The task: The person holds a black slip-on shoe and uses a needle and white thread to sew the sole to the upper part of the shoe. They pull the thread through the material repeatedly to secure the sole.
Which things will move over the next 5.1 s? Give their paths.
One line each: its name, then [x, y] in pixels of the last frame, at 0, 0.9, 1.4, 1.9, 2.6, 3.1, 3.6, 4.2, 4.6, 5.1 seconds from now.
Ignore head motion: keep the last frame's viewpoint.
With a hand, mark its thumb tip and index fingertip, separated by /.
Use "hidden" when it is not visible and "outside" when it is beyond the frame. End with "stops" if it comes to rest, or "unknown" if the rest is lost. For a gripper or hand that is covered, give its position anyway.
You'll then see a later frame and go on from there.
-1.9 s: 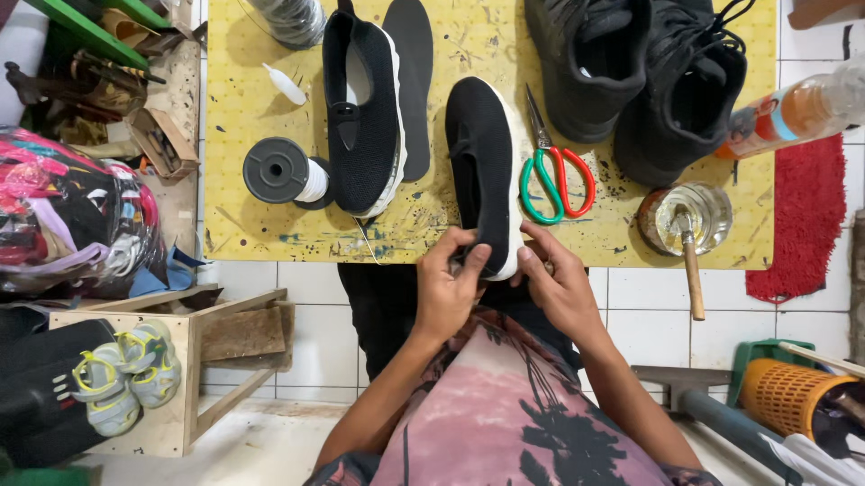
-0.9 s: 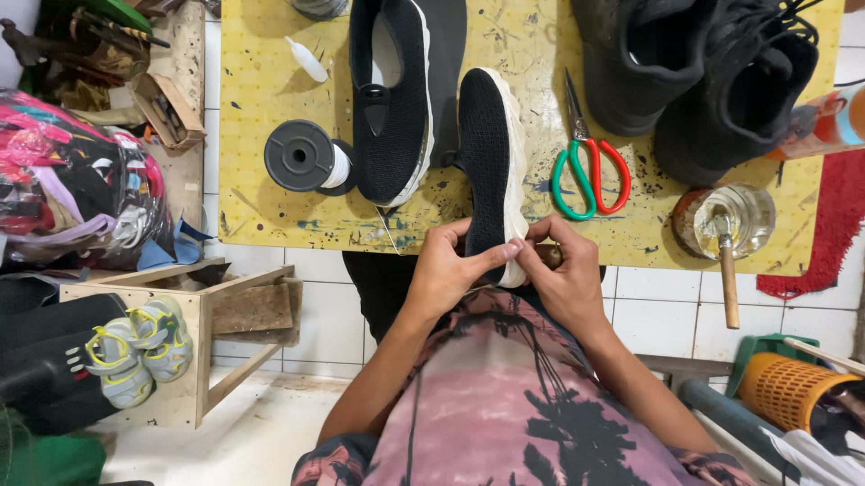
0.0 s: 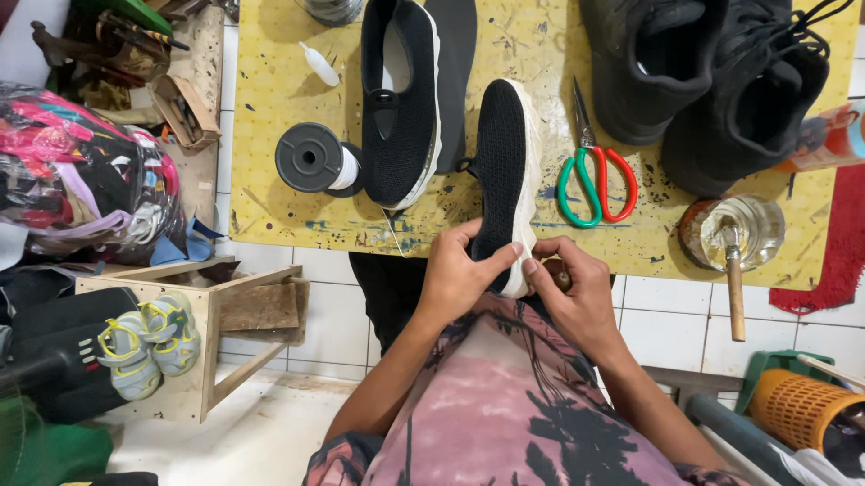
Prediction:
black slip-on shoe with white sole: [508, 181] [510, 183] [512, 187] [514, 188] [527, 188] [534, 189] [514, 187] [498, 189] [488, 190] [479, 194]
wooden-handled sewing awl: [556, 273] [555, 270] [562, 275] [563, 275] [580, 265] [575, 263] [570, 260] [552, 262] [541, 264] [538, 270]
left hand: [521, 247]/[510, 249] [527, 234]/[518, 241] [526, 232]/[515, 246] [528, 228]/[512, 237] [539, 252]/[532, 249] [546, 256]/[542, 221] [536, 240]/[526, 231] [516, 219]/[511, 221] [504, 219]/[497, 211] [496, 237]/[489, 211]
right hand: [529, 262]/[526, 257] [528, 264]/[527, 260] [533, 267]/[534, 263] [533, 267]/[534, 264] [556, 254]/[551, 257] [559, 235]/[560, 252] [528, 244]/[538, 249] [514, 252]/[529, 255] [503, 254]/[520, 254] [501, 256]/[513, 257]

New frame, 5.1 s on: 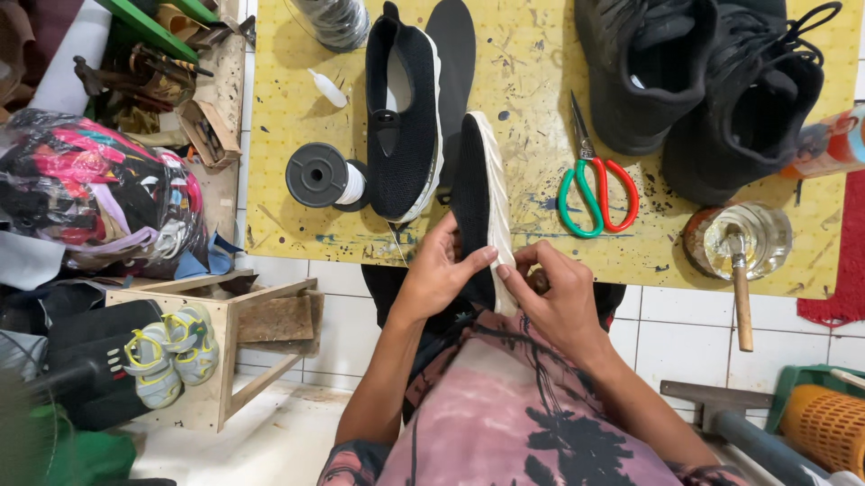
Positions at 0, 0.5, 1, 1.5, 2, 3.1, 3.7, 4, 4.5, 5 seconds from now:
black slip-on shoe with white sole: [480, 207] [518, 194] [524, 133] [520, 126] stops
black slip-on shoe with white sole: [404, 119] [404, 119] [406, 123] [417, 125] [464, 201] [470, 234] [466, 237] [466, 236] [521, 223] [517, 241]
wooden-handled sewing awl: [538, 279] [582, 271] [592, 247] [603, 221] [614, 193] stops
left hand: [497, 248]/[490, 223] [509, 248]/[500, 200] [430, 86]/[398, 79] [427, 78]/[416, 106] [447, 172]/[449, 205] [512, 286]/[503, 276] [513, 297]/[508, 287] [518, 294]/[512, 285] [477, 304]/[498, 260] [449, 290]/[475, 262]
right hand: [501, 266]/[514, 267] [561, 262]/[560, 229] [560, 195]/[557, 170] [605, 219]/[617, 168] [590, 228]/[592, 196] [542, 311]/[524, 234] [540, 313]/[515, 233] [541, 314]/[515, 232] [591, 274]/[586, 189] [546, 284]/[550, 223]

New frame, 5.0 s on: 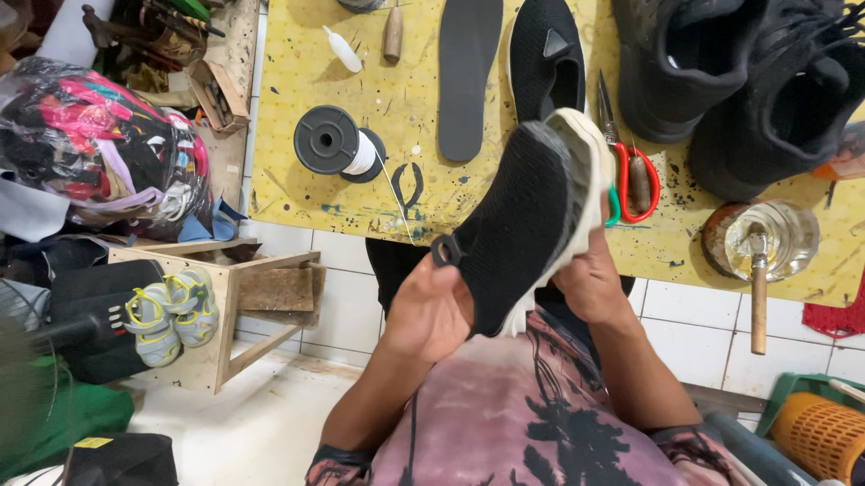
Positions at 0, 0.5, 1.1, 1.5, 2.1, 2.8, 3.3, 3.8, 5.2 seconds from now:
black slip-on shoe with white sole: [530, 223] [531, 266] [540, 277] [542, 283] [520, 255] [516, 256] [515, 246] [509, 239] [501, 236]
left hand: [457, 267]/[486, 240] [525, 288]/[534, 243] [541, 272]/[527, 255] [531, 262]/[535, 259] [526, 246]/[517, 225] [508, 256]/[528, 238] [500, 256]/[528, 236] [524, 259]/[534, 227] [563, 336]/[569, 282]
right hand: [557, 269]/[566, 207] [572, 257]/[543, 187] [571, 251]/[539, 188] [568, 250]/[522, 194] [600, 267]/[559, 222] [591, 264]/[555, 231] [583, 247]/[545, 214] [576, 236]/[540, 207] [599, 246]/[558, 191]

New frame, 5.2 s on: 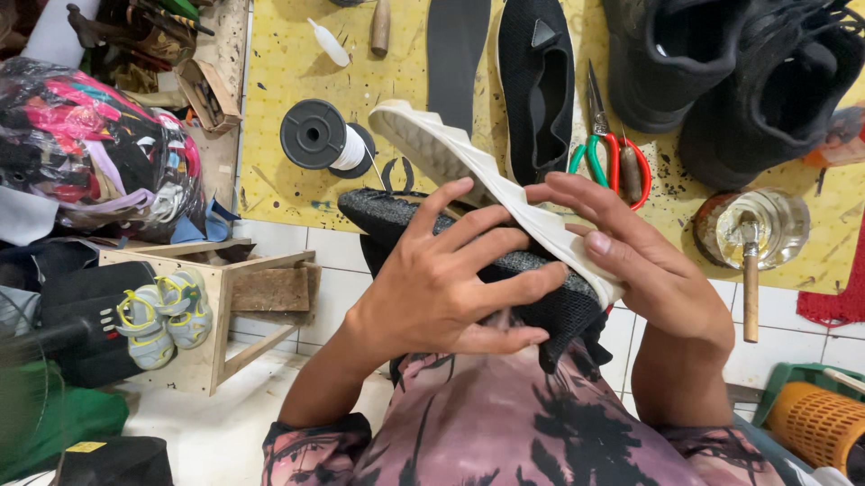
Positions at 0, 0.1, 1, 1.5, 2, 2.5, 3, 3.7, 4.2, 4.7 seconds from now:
black slip-on shoe with white sole: [489, 227] [491, 224] [482, 223] [513, 151] [537, 171] [509, 173] [538, 221] [533, 234] [506, 276] [494, 236]
left hand: [552, 326]/[558, 272] [542, 323]/[562, 269] [518, 257]/[544, 263] [469, 264]/[469, 244] [497, 248]/[472, 260] [434, 235]/[422, 256] [471, 261]/[457, 258] [472, 301]/[445, 294] [454, 318]/[482, 286] [477, 263]/[418, 191]
right hand: [588, 235]/[546, 180] [592, 235]/[541, 193] [578, 246]/[528, 201] [558, 264]/[594, 140] [520, 277]/[556, 178] [503, 283]/[517, 223] [525, 299]/[546, 280] [512, 307]/[518, 293] [515, 338]/[514, 317] [514, 274]/[513, 266]

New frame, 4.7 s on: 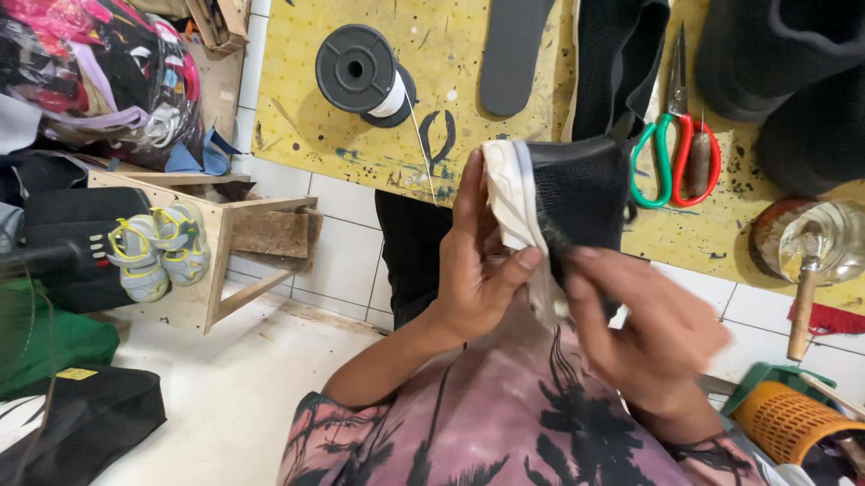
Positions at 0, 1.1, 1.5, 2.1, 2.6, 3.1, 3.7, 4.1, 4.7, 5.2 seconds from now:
black slip-on shoe with white sole: [561, 223] [579, 270] [533, 266] [530, 266] [559, 266] [567, 271] [579, 274] [577, 273] [583, 274] [583, 267]
left hand: [535, 250]/[474, 157] [529, 285]/[510, 194] [477, 257]/[467, 181] [487, 276]/[462, 186] [519, 280]/[501, 186] [531, 288]/[520, 192] [539, 289]/[539, 194] [541, 279]/[545, 191] [549, 281]/[550, 193] [550, 268]/[544, 182]
right hand: [581, 270]/[580, 260] [600, 296]/[677, 239] [554, 295]/[570, 274] [576, 270]/[589, 293] [545, 291]/[565, 288] [550, 294]/[563, 281] [560, 294]/[572, 278] [563, 288]/[574, 273] stops

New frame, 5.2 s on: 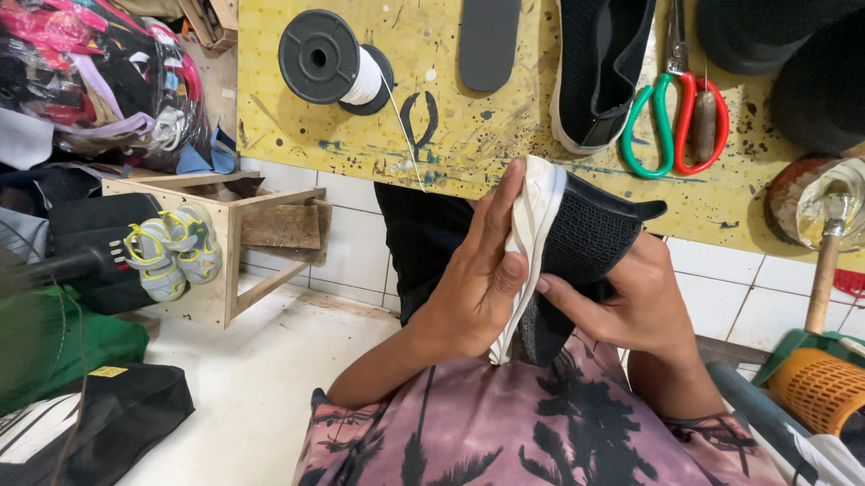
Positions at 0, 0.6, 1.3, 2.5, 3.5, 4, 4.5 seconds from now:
black slip-on shoe with white sole: [562, 251] [566, 253] [565, 251] [555, 250] [564, 245] [571, 244] [581, 241]
left hand: [519, 256]/[513, 164] [530, 256]/[520, 160] [527, 242]/[520, 149] [515, 226]/[490, 129] [533, 238]/[508, 136] [547, 221]/[534, 120] [559, 217]/[546, 112]
right hand: [549, 272]/[558, 255] [548, 279]/[554, 264] [543, 287]/[549, 269] [547, 317]/[563, 292] [543, 313]/[549, 289] [544, 321]/[552, 297] [549, 325]/[556, 309]

